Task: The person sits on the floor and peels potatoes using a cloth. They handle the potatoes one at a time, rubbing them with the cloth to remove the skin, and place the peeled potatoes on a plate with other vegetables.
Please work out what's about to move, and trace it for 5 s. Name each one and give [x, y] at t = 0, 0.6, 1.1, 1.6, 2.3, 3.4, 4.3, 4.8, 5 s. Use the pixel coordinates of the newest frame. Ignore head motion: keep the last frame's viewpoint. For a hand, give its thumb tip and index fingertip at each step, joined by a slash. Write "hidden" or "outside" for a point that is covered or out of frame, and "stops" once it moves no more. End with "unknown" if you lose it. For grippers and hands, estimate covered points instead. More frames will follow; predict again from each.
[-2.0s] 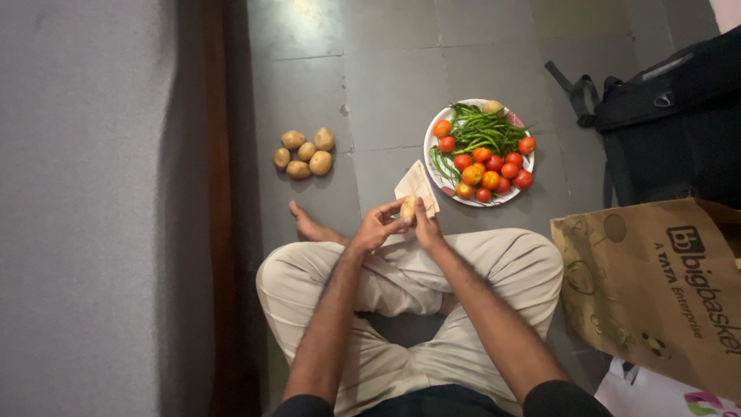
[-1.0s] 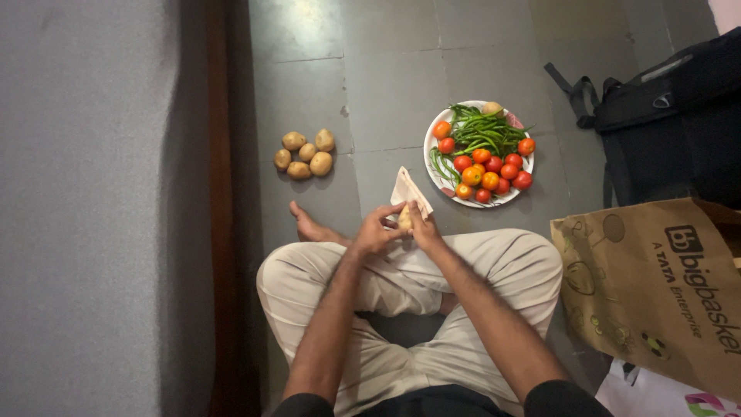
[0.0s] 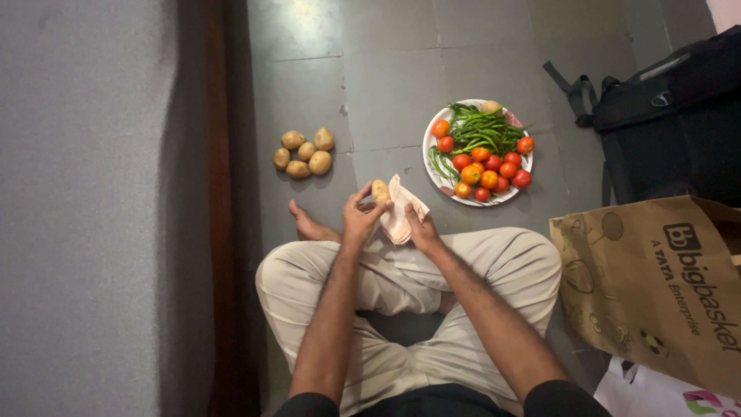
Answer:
small yellow potato: [380, 191] [397, 205] [397, 203] [395, 199] [382, 200] [381, 197] [390, 208] [387, 212] hidden
pale pink cloth: [402, 211] [410, 196] [411, 196] [414, 202] [404, 203] [399, 209] [398, 202] [391, 205] [391, 205]
left hand: [389, 204]/[371, 183] [402, 222]/[393, 193] [397, 221]/[390, 189] [386, 205]/[385, 189] [390, 209]/[375, 192] [387, 208]/[375, 188] [389, 215]/[387, 196] [389, 216]/[390, 209] [389, 214]/[387, 207]
right hand: [408, 205]/[399, 201] [406, 204]/[400, 196] [395, 212]/[398, 201] [401, 206]/[405, 195] [394, 215]/[394, 206] [401, 215]/[399, 201] [390, 227]/[393, 197] stops

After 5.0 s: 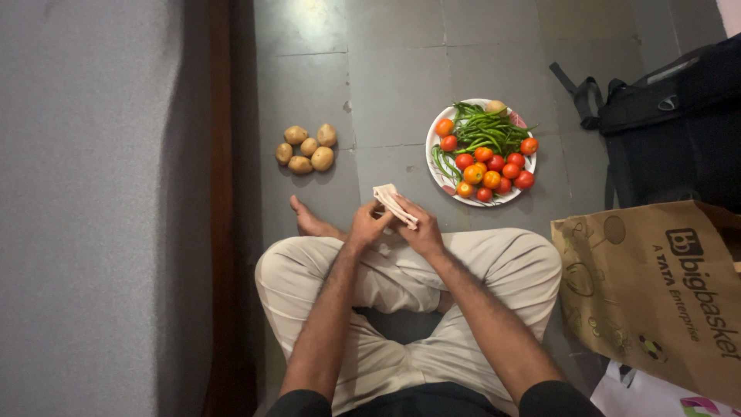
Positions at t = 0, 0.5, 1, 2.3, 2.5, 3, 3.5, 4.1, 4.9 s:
left hand: [392, 211]/[390, 204] [391, 213]/[382, 195] [392, 213]/[381, 198] [394, 213]/[383, 193] [396, 219]/[389, 197] [394, 214]/[386, 195] [395, 211]/[384, 191] [393, 209]/[381, 192] [394, 209]/[380, 196]

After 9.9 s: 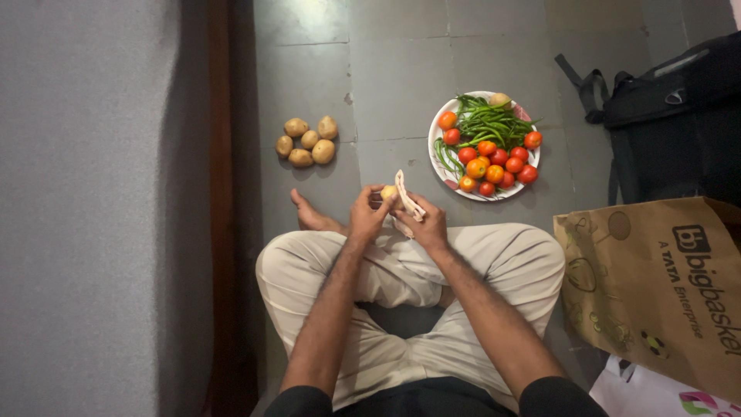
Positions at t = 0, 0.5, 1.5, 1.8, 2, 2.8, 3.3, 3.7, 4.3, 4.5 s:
small yellow potato: [389, 193] [385, 191] [380, 185] [379, 178] [379, 180] [394, 200] [379, 189] stops
pale pink cloth: [408, 199] [404, 201] [396, 200] [392, 205] [393, 206] [401, 195] [399, 203] [400, 198] [403, 200] [405, 204]
left hand: [393, 196]/[383, 187] [389, 196]/[382, 182] [383, 192]/[376, 179] [379, 186]/[373, 175] [381, 188]/[374, 176] [388, 192]/[387, 183] [385, 194]/[376, 180] [387, 195]/[386, 183] [388, 195]/[381, 183] [387, 193]/[375, 183]
right hand: [397, 212]/[404, 192] [397, 211]/[402, 196] [395, 213]/[393, 197] [388, 219]/[388, 193] [387, 222]/[389, 192] [393, 212]/[404, 178] [397, 213]/[400, 190] [394, 212]/[403, 184] [396, 210]/[404, 188] [404, 207]/[405, 194]

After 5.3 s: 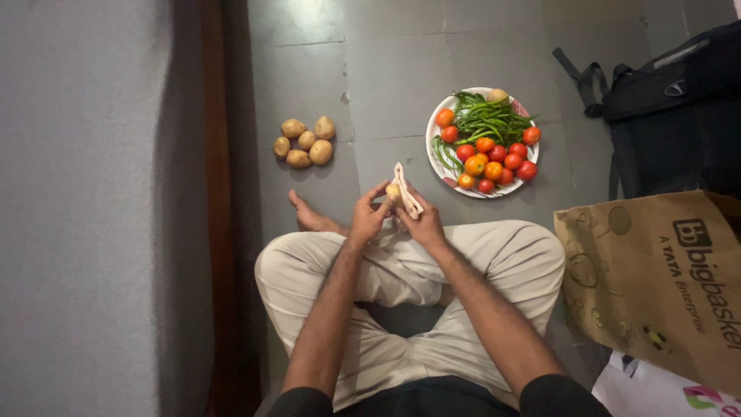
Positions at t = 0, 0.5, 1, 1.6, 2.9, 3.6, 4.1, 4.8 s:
right hand: [398, 210]/[406, 181] [401, 202]/[402, 194] [396, 211]/[398, 196] [400, 208]/[402, 191] [402, 208]/[407, 187] [407, 198]/[411, 197] stops

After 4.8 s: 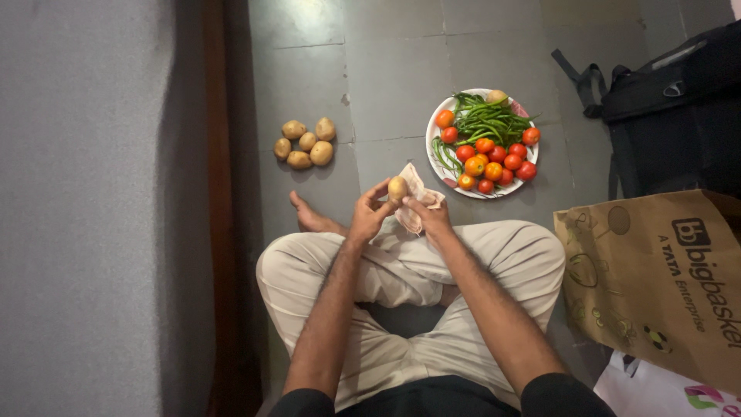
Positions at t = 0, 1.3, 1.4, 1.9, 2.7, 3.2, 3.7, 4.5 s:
small yellow potato: [397, 189] [398, 190] [404, 191] [395, 192] [390, 191] [392, 203] [393, 215] [374, 181]
pale pink cloth: [417, 196] [415, 193] [417, 192] [413, 195] [409, 196] [394, 199] stops
left hand: [395, 201]/[390, 180] [397, 201]/[392, 183] [399, 202]/[395, 185] [395, 199]/[391, 182] [393, 198]/[385, 179] [385, 196]/[386, 186] [402, 215]/[395, 193] [382, 192]/[367, 175]
right hand: [407, 201]/[408, 193] [405, 206]/[406, 191] [404, 206]/[405, 190] [401, 207]/[401, 195] [399, 206]/[401, 197] [393, 217]/[398, 185] [400, 213]/[401, 181] [399, 215]/[398, 186]

